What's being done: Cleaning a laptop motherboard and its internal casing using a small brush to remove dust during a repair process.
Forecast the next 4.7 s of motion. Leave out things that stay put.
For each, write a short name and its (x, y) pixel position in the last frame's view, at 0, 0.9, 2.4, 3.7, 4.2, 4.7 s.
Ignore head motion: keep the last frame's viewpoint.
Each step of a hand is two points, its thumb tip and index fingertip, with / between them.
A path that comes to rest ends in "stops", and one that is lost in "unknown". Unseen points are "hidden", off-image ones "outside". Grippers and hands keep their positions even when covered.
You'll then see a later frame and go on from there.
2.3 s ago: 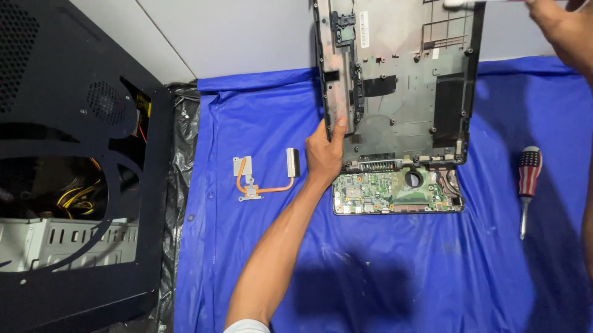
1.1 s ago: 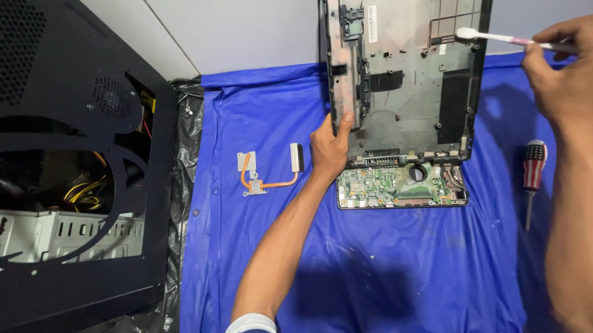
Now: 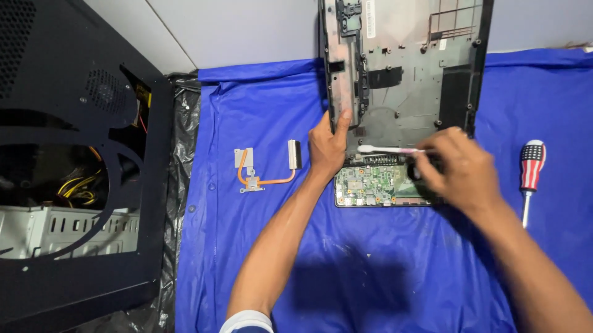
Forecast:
black laptop bottom cover: (404, 67) (404, 71) (402, 68) (466, 66) (428, 65) (422, 67)
white and pink toothbrush: (408, 151) (427, 155) (534, 97) hidden (467, 114) (475, 117)
left hand: (346, 113)/(346, 119) (345, 113)/(346, 113) (347, 115)/(347, 113) (345, 97)/(344, 126) (332, 101)/(332, 117) (337, 103)/(337, 102)
right hand: (417, 155)/(420, 149) (435, 160)/(437, 154) (555, 104)/(554, 100) unknown

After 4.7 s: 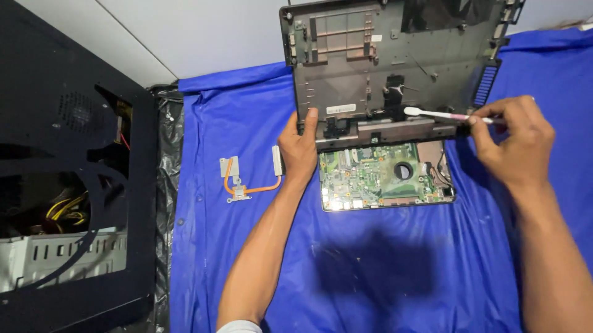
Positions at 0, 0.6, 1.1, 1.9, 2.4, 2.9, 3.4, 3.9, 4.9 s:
white and pink toothbrush: (457, 117) (374, 139) (377, 124) (369, 77) (347, 74) (366, 38) (354, 47) (393, 49) (383, 73)
left hand: (312, 111)/(315, 109) (319, 114)/(318, 123) (304, 115)/(304, 136) (303, 116)/(303, 136) (307, 118)/(303, 137) (309, 117)/(301, 136) (307, 117)/(312, 129) (308, 117)/(301, 136) (308, 115)/(300, 137)
right hand: (471, 119)/(473, 120) (384, 143)/(387, 139) (393, 130)/(393, 125) (386, 85)/(385, 82) (368, 79)/(367, 78) (389, 42)/(389, 41) (382, 39)/(379, 40) (427, 45)/(421, 44) (408, 81)/(406, 72)

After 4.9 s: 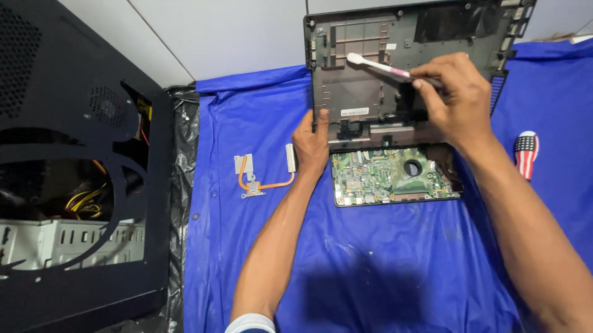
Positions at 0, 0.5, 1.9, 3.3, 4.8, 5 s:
white and pink toothbrush: (397, 71) (400, 89) (418, 129) (503, 128) (540, 94) (551, 91)
left hand: (324, 111)/(315, 133) (322, 112)/(314, 133) (323, 112)/(325, 125) stops
right hand: (420, 79)/(418, 71) (420, 103)/(418, 95) (433, 129)/(435, 130) (518, 122)/(524, 122) (558, 103)/(561, 102) (568, 98)/(579, 96)

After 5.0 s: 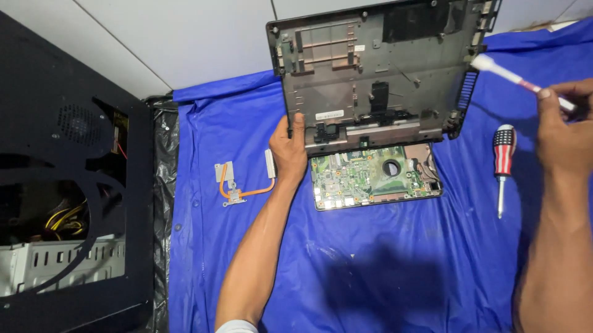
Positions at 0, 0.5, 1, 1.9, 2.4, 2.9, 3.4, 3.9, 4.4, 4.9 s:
black laptop bottom cover: (378, 76) (398, 68) (335, 64) (325, 76) (346, 78) (350, 75) (344, 72) (347, 77) (350, 79) (352, 79)
white and pink toothbrush: (526, 84) (518, 109) (436, 144) (419, 128) (438, 125) (392, 146) (390, 138) (356, 157) (364, 140) (418, 122)
left hand: (298, 115)/(302, 130) (249, 98)/(278, 97) (386, 159)/(373, 139) (321, 152)/(317, 148) (321, 154)/(309, 157) (321, 151)/(308, 158) (321, 149)/(306, 156) (316, 142)/(313, 152) (316, 142)/(314, 155) (317, 143)/(302, 157)
right hand: (543, 90)/(553, 88) (485, 101)/(491, 124) (403, 144)/(406, 151) (453, 130)/(441, 119) (472, 131)/(454, 119) (426, 149)/(407, 138) (416, 140)/(405, 128) (383, 161)/(371, 154) (384, 148)/(377, 144) (445, 126)/(436, 120)

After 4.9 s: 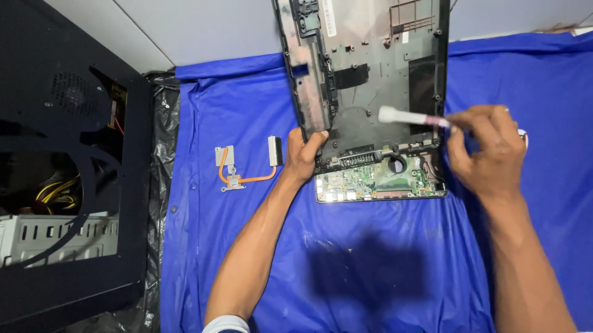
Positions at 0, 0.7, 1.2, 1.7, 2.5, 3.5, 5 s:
black laptop bottom cover: (367, 69) (377, 75) (374, 73) (384, 79) (298, 22) (232, 29) (229, 47)
white and pink toothbrush: (432, 120) (392, 125) (457, 116) (475, 95) (476, 101) (451, 102) (431, 122)
open laptop with green motherboard: (378, 179) (378, 179) (378, 179) (378, 179) (378, 179) (378, 179) (389, 144)
left hand: (325, 134)/(308, 148) (328, 137)/(310, 151) (326, 136)/(307, 149) (328, 138)/(311, 151) (271, 11)/(261, 15) (211, 70)/(192, 63) (326, 163)/(311, 153)
right hand: (460, 126)/(451, 119) (417, 131)/(411, 121) (486, 115)/(476, 112) (505, 103)/(501, 100) (493, 113)/(488, 106) (472, 113)/(464, 105) (438, 137)/(450, 139)

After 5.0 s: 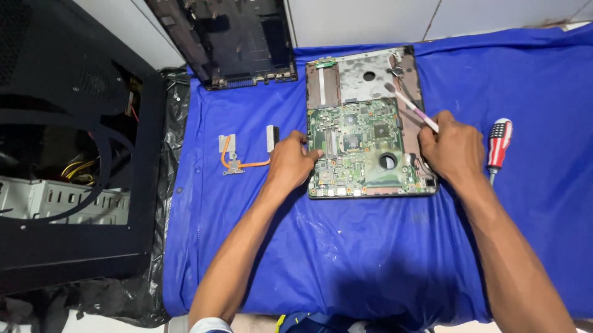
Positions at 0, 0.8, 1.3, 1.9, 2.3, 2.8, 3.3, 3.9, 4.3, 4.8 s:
white and pink toothbrush: (422, 115) (421, 124) (421, 124) (396, 124) (376, 135) (366, 139) (367, 134) (364, 136) (363, 135) (380, 129)
left hand: (321, 151)/(307, 142) (310, 150)/(311, 155) (320, 148)/(319, 146) (322, 142)/(321, 141) (319, 148)/(324, 138) stops
right hand: (428, 129)/(440, 131) (429, 135)/(442, 141) (428, 135)/(441, 142) (408, 130)/(403, 118) (386, 139)/(380, 130) (377, 142)/(372, 138) (379, 136)/(374, 133) (376, 137)/(371, 132) (377, 137)/(371, 133) (393, 129)/(387, 125)

